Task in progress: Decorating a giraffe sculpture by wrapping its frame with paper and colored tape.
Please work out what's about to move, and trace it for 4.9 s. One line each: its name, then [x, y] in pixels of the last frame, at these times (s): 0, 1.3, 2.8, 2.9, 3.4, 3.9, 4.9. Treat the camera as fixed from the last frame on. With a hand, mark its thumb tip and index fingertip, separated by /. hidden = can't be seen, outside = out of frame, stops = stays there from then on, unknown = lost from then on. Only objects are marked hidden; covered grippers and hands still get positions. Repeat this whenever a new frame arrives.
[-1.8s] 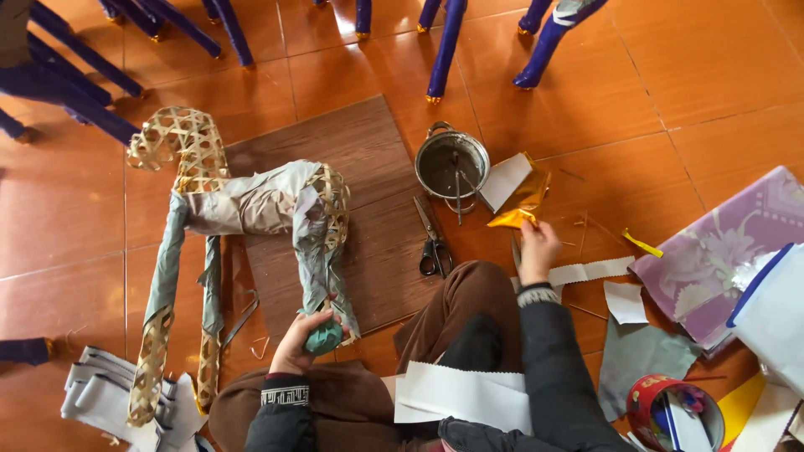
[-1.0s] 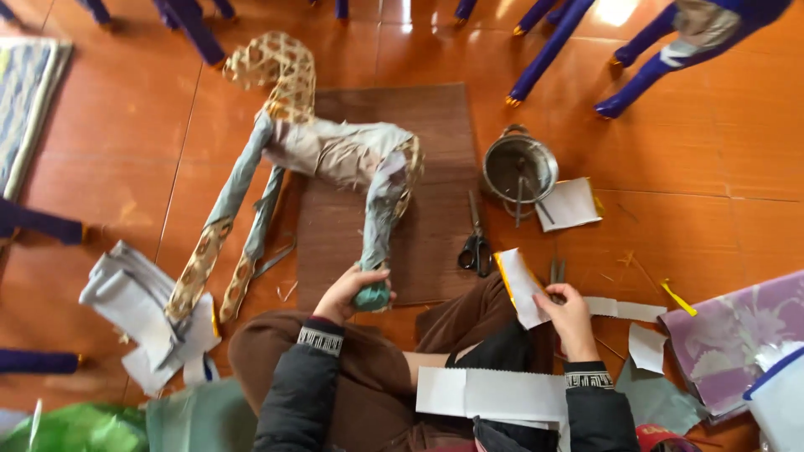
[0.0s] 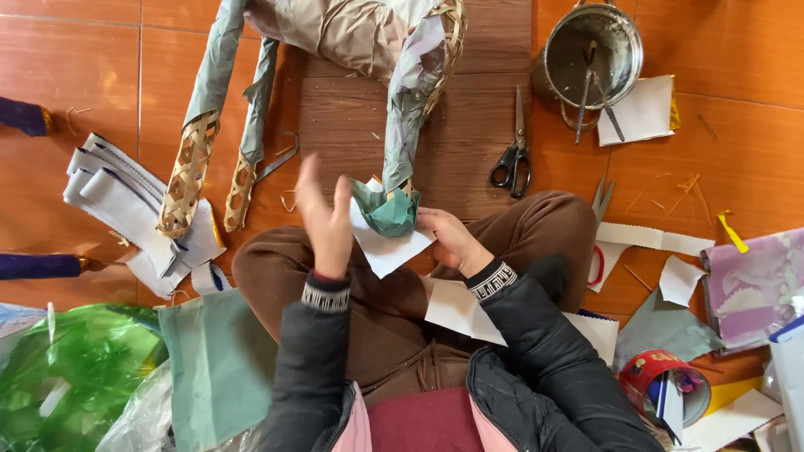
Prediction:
gold foil sheet with white back: [389, 241] [390, 242] [400, 216] [404, 219] [411, 218] [418, 216] [402, 219]
left hand: [345, 176]/[315, 153] [357, 218]/[380, 207] [396, 195]/[377, 176] [398, 195]/[380, 174] [414, 192]/[399, 160] [423, 188]/[411, 162] [427, 203]/[410, 167]
right hand: [411, 217]/[401, 208] [406, 269]/[399, 243] [390, 186]/[411, 150] [389, 185]/[410, 146] [390, 184]/[408, 147] [477, 200]/[471, 216] [421, 176]/[414, 164]

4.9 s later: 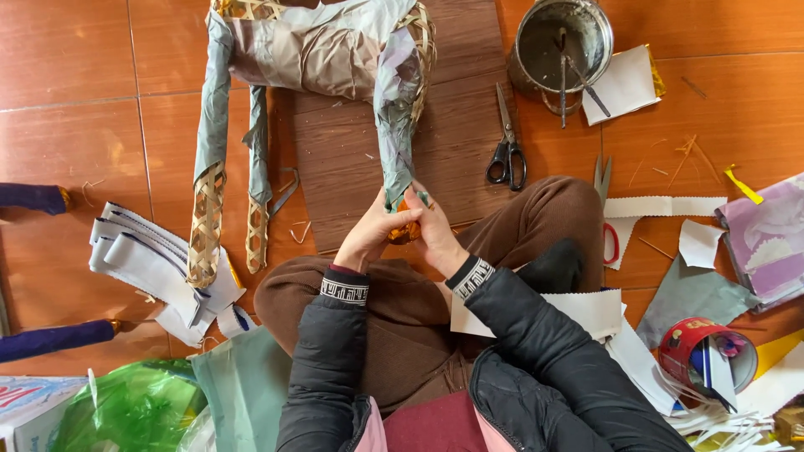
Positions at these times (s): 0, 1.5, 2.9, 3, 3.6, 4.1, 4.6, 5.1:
gold foil sheet with white back: [402, 231] [396, 226] [393, 237] [392, 237] [395, 237] [388, 240] [384, 242] [386, 231]
blue paper strip with white back: hidden hidden [557, 303] [551, 292] [468, 239] [545, 147] [539, 114] [510, 111]
left hand: [423, 212]/[403, 179] [410, 207]/[404, 186] [407, 218]/[400, 199] [407, 216]/[400, 197] [412, 218]/[402, 199] [397, 222]/[400, 208] [394, 219]/[399, 207] [398, 202]/[394, 191]
right hand: [414, 187]/[405, 176] [381, 181]/[384, 135] [528, 248]/[523, 236] [519, 232]/[515, 225] [409, 199]/[407, 172] [531, 116]/[537, 124] [538, 58]/[542, 51] [526, 62]/[515, 44]

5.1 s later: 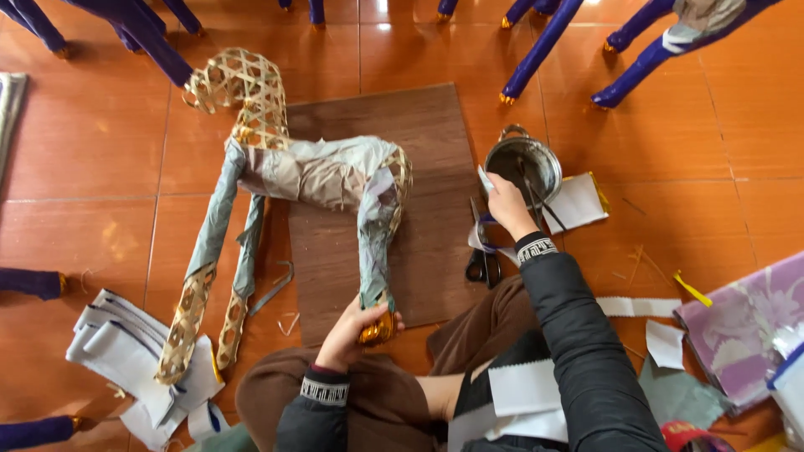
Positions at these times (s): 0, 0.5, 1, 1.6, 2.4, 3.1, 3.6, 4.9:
blue paper strip with white back: [485, 226] [432, 300] [416, 308] [413, 303] [422, 286] [433, 289] [427, 287] [379, 294]
left hand: [388, 305]/[384, 293] [375, 280]/[381, 275] [342, 325]/[357, 325] [355, 309]/[354, 319] [347, 302]/[350, 316] [382, 296]/[376, 301] [398, 305]/[382, 302] [354, 297]/[373, 290]
right hand: [496, 189]/[486, 175] [394, 316]/[380, 299] [381, 323]/[365, 307] [410, 337]/[423, 370] [404, 301]/[406, 301] [399, 306]/[400, 303] [406, 306]/[407, 317] [373, 296]/[375, 289]

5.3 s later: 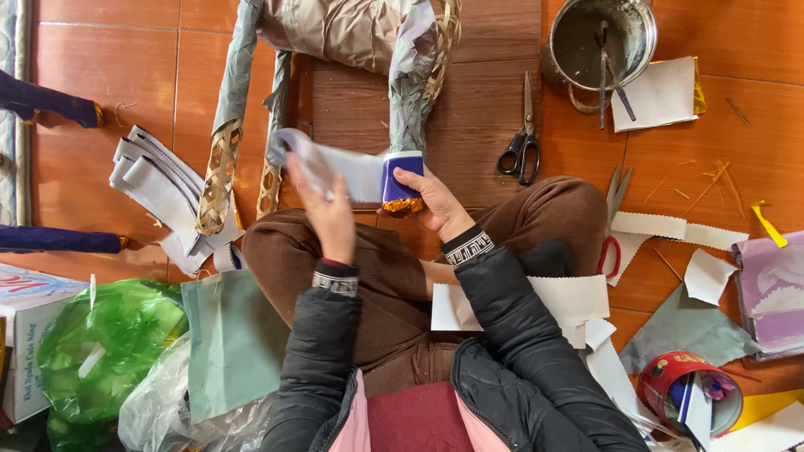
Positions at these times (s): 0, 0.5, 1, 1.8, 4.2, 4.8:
bamboo and paper animal sculpture: [337, 30] [340, 28] [345, 31] [347, 30] [387, 58] [365, 31]
gold foil sheet with white back: [402, 206] [402, 209] [405, 211] [409, 216] [406, 225] [408, 236]
blue paper strip with white back: [358, 173] [348, 175] [354, 168] [464, 177] [416, 152] [479, 160]
left hand: [335, 176]/[288, 153] [307, 193]/[316, 211] [301, 152]/[303, 121] [427, 181]/[411, 170] [439, 129]/[420, 129] [425, 179]/[414, 162]
right hand: [390, 173]/[395, 160] [394, 175]/[401, 158] [390, 179]/[401, 157] [442, 163]/[439, 177] [387, 195]/[418, 156] [450, 160]/[442, 169]

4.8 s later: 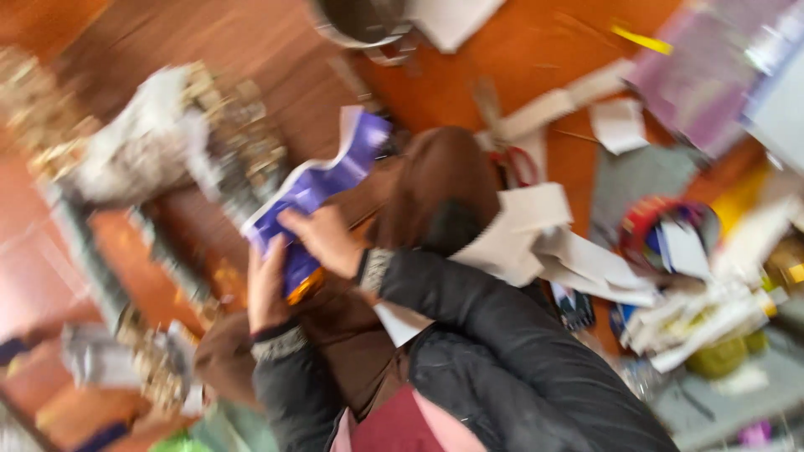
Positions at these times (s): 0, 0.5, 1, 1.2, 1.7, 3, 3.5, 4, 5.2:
bamboo and paper animal sculpture: [138, 151] [128, 181] [119, 189] [111, 186] [119, 191] [119, 193] [134, 179] [155, 173] [151, 175]
gold foil sheet with white back: [303, 289] [311, 297] [310, 303] [300, 305] hidden [302, 321] [311, 317] [327, 308] [319, 301]
blue paper strip with white back: [312, 188] [292, 212] [273, 258] [269, 257] [230, 197] [268, 249] [293, 263] [310, 253] [305, 240]
glue spreading stick: [397, 35] [397, 35] [397, 35] [397, 35] [397, 35] [397, 35] [397, 35] [386, 2] [279, 209]
left hand: [278, 236]/[265, 224] [297, 245]/[273, 231] [314, 269]/[241, 234] [311, 273]/[240, 247] [243, 218]/[169, 195] [294, 249]/[230, 225] [229, 215]/[225, 196] [253, 209]/[245, 197] [234, 223]/[234, 203]
right hand: [273, 214]/[281, 221] [286, 228]/[278, 230] [225, 220]/[247, 235] [222, 219]/[235, 228] [265, 247]/[264, 223] [225, 185]/[241, 215] [226, 199]/[251, 217] [393, 46]/[388, 18] [315, 221]/[284, 215]

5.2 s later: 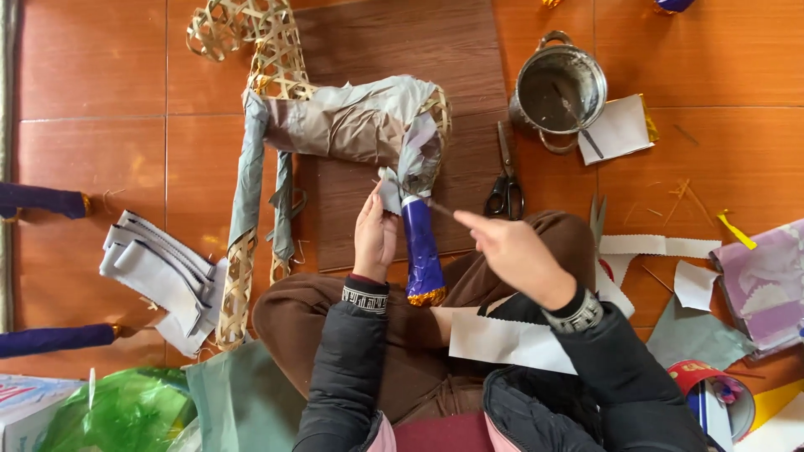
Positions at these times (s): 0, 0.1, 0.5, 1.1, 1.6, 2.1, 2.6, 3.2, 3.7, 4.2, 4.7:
glue spreading stick: [433, 205] [424, 204] [416, 226] [413, 197] [547, 113] [553, 123] stops
left hand: [376, 196]/[381, 181] [374, 196]/[382, 179] [353, 196]/[380, 181] [381, 200]/[386, 179] [375, 191]/[392, 173] [367, 197]/[398, 179] [384, 188]/[395, 164] [408, 202]/[395, 185] [418, 200]/[395, 177] [406, 199]/[395, 177] [391, 196]/[393, 176]
right hand: [478, 228]/[454, 211] [475, 237]/[446, 213] [472, 260]/[442, 236] [465, 235]/[433, 210] [572, 159]/[567, 144] [391, 205]/[412, 196] [404, 189]/[416, 194] [399, 186]/[440, 152] [403, 184]/[435, 149] [409, 189]/[416, 168] [400, 198]/[409, 193]

